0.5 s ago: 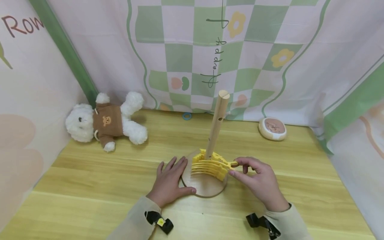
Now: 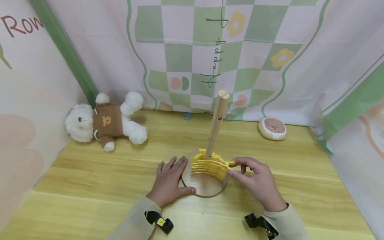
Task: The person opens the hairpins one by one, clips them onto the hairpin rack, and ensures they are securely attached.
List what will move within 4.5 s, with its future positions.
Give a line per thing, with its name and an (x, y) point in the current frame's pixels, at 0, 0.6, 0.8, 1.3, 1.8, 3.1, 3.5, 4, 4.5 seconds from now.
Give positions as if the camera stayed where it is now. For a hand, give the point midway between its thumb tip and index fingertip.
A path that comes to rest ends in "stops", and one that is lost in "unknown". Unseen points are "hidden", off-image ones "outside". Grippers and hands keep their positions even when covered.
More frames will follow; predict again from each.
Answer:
right hand: (238, 167) (237, 167) (237, 167) (236, 167) (235, 167) (232, 166) stops

